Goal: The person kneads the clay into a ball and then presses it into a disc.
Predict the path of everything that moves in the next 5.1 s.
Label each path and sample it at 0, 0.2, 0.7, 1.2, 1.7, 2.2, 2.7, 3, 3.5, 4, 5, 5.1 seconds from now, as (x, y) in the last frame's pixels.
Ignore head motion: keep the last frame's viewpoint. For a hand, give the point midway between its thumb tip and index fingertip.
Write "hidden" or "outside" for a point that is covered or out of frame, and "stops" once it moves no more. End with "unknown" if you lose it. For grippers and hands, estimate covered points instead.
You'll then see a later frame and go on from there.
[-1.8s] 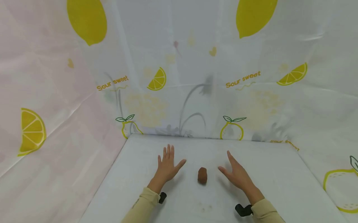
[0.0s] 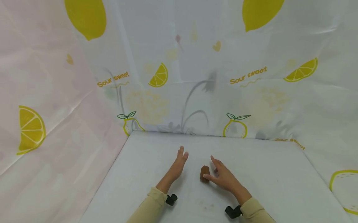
brown lump of clay: (205, 173) (205, 173) (205, 174) (205, 173) (204, 167) (203, 160) (202, 159) (200, 160) (200, 162) (196, 161) stops
left hand: (182, 150) (182, 150) (184, 150) (186, 150) (189, 149) (193, 148) (191, 146) (188, 145) (185, 144) (187, 144) (185, 139) (185, 140)
right hand: (205, 166) (203, 168) (201, 173) (201, 173) (200, 167) (199, 161) (198, 159) (198, 157) (198, 156) (194, 156) stops

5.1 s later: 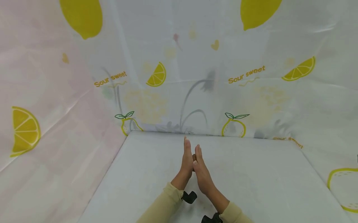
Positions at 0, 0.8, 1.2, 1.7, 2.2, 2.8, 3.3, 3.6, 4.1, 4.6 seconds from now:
brown lump of clay: (195, 159) (203, 159) (197, 159) (199, 158) (196, 159) (197, 160) (201, 159) (196, 158) (200, 162) (198, 162)
left hand: (184, 139) (193, 141) (186, 136) (192, 141) (187, 138) (191, 142) (192, 140) (187, 138) (193, 144) (189, 137)
right hand: (193, 153) (206, 141) (197, 151) (202, 141) (197, 146) (197, 146) (203, 141) (195, 151) (204, 141) (200, 148)

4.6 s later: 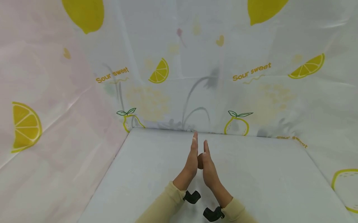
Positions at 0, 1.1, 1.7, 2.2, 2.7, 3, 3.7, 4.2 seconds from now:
left hand: (192, 136) (196, 140) (193, 138) (198, 141) (187, 136) (194, 141) (190, 136) (195, 140)
right hand: (203, 147) (207, 141) (205, 145) (211, 138) (200, 148) (205, 139) (202, 145) (207, 140)

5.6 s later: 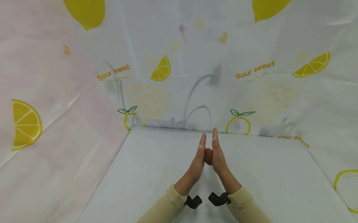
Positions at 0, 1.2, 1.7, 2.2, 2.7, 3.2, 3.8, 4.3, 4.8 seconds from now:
brown lump of clay: (208, 156) (207, 158) (202, 159) (211, 159) (204, 161) (212, 159) (202, 160) (208, 159) (204, 160)
left hand: (199, 139) (199, 138) (194, 137) (202, 143) (194, 137) (204, 145) (194, 136) (202, 143) (197, 135)
right hand: (212, 134) (211, 139) (204, 145) (214, 137) (207, 149) (215, 135) (203, 150) (211, 136) (205, 145)

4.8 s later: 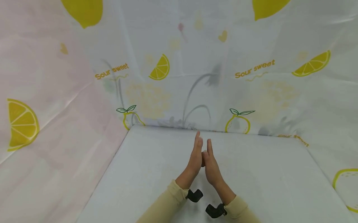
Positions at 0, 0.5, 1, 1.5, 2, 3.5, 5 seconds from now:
left hand: (197, 135) (194, 135) (203, 140) (196, 136) (201, 141) (198, 136) (198, 136)
right hand: (205, 145) (204, 144) (212, 138) (203, 150) (211, 139) (208, 145) (208, 150)

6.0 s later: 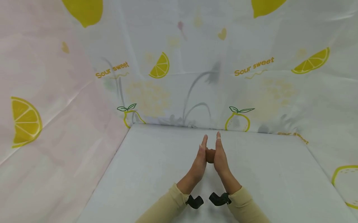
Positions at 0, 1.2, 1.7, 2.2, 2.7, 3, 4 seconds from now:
left hand: (202, 139) (202, 140) (195, 134) (204, 141) (197, 134) (201, 139) (200, 136)
right hand: (216, 136) (216, 137) (208, 150) (215, 136) (208, 149) (214, 141) (210, 147)

